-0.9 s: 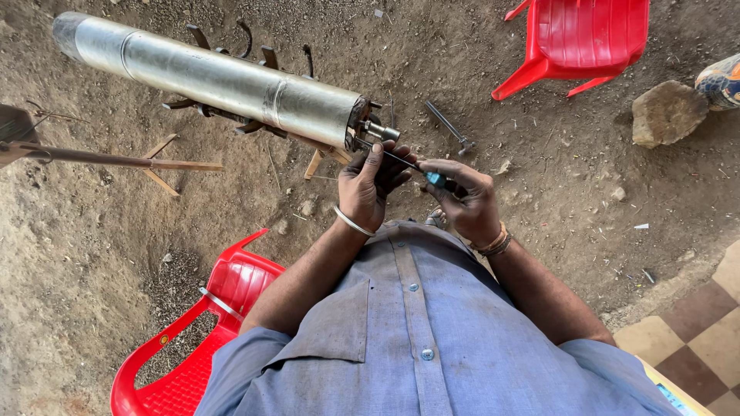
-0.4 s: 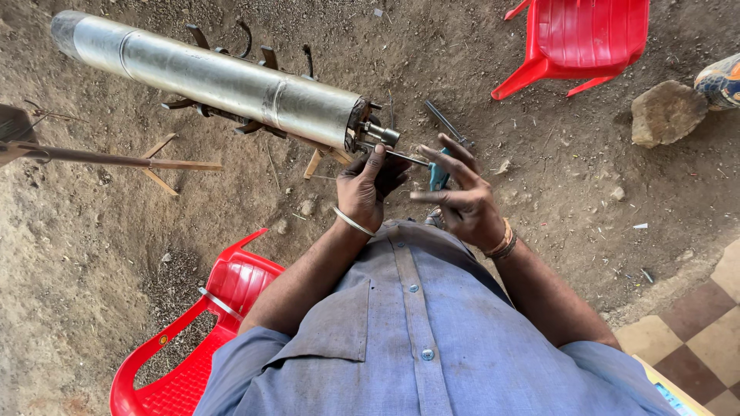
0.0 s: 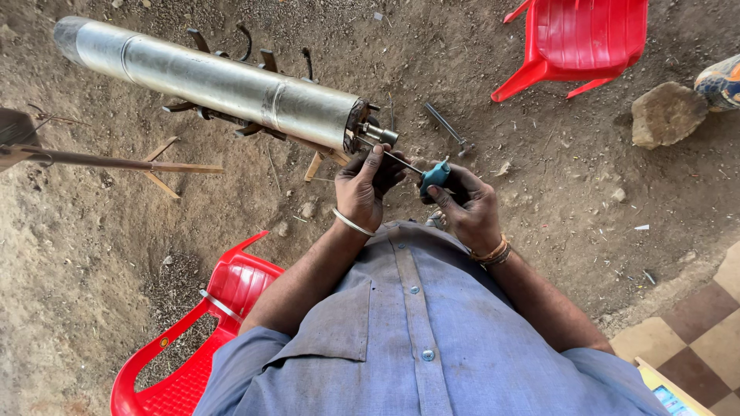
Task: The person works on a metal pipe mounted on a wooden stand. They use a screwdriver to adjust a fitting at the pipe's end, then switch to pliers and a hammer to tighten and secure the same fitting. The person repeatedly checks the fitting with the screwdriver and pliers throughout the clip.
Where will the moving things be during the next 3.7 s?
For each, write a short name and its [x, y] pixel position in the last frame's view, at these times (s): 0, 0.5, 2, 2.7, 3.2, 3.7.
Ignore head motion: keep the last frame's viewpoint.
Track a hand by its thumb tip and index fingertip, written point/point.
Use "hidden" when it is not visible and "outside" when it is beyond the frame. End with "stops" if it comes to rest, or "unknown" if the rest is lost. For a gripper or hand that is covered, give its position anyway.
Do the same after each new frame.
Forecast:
teal-handled screwdriver: [427, 176] [428, 179] [432, 170] [440, 169] [453, 188] hidden
left hand: [376, 150]/[385, 147] [372, 152]/[384, 147] [378, 157]/[387, 145] [381, 158]/[387, 152] [397, 170]/[399, 166] [390, 176]/[396, 166]
right hand: [431, 191]/[434, 165] [430, 190]/[428, 172] [407, 159]/[408, 151] [353, 150]/[359, 144] stops

